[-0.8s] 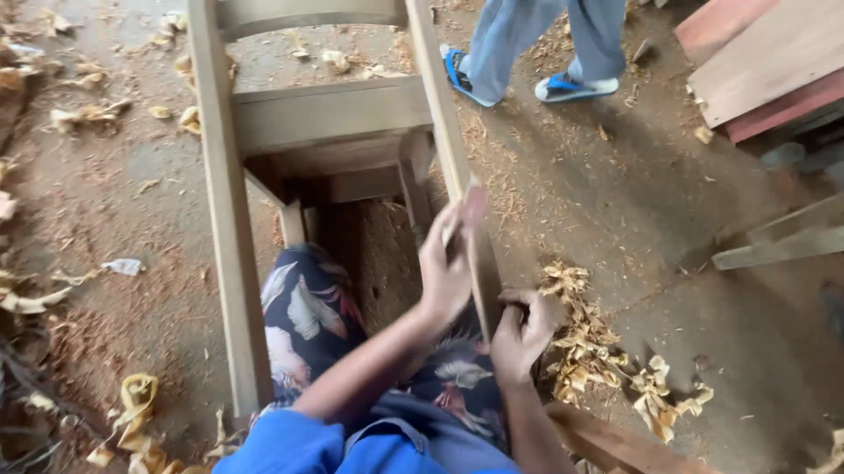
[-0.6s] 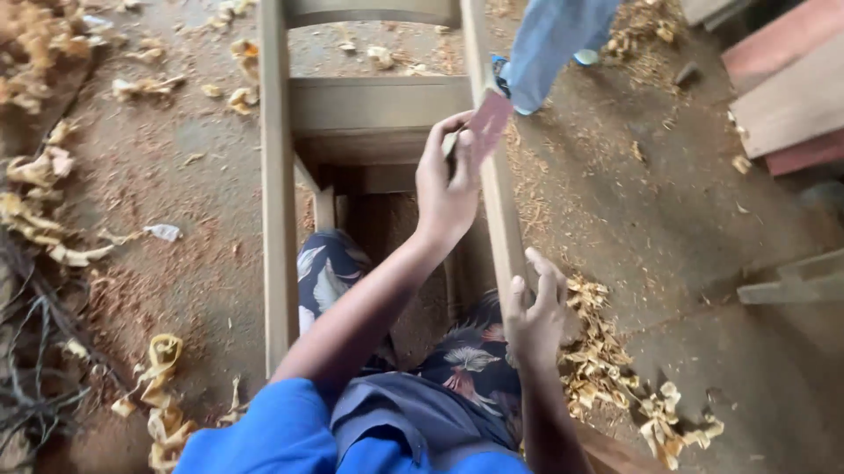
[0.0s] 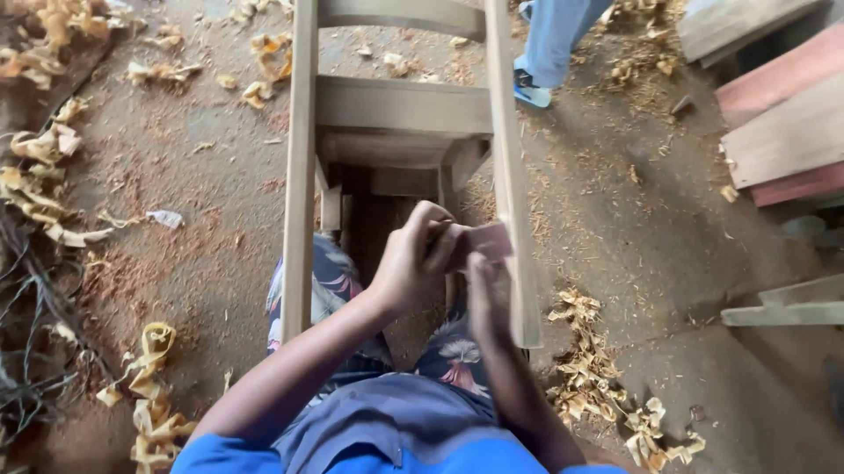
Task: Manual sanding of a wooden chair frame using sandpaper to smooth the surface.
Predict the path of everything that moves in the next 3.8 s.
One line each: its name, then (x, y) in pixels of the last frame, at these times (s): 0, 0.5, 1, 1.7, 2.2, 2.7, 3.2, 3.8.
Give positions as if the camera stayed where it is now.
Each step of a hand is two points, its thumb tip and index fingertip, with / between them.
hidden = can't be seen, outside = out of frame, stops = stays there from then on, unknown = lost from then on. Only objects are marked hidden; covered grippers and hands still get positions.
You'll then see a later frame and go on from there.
reddish-brown piece of sandpaper: (484, 242) (388, 129) (419, 140) (378, 129) (394, 133) (401, 125) (394, 124) (401, 137)
left hand: (462, 230)/(458, 223) (360, 237)/(320, 203) (356, 238)/(314, 199) (349, 230)/(313, 194) (346, 238)/(315, 199) (352, 242)/(321, 199) (349, 243)/(318, 201) (342, 235)/(320, 209)
right hand: (479, 257)/(468, 251) (395, 154)/(386, 115) (428, 168)/(419, 123) (392, 152)/(378, 117) (397, 146)/(386, 114) (395, 148)/(383, 104) (386, 134)/(376, 111) (412, 145)/(386, 123)

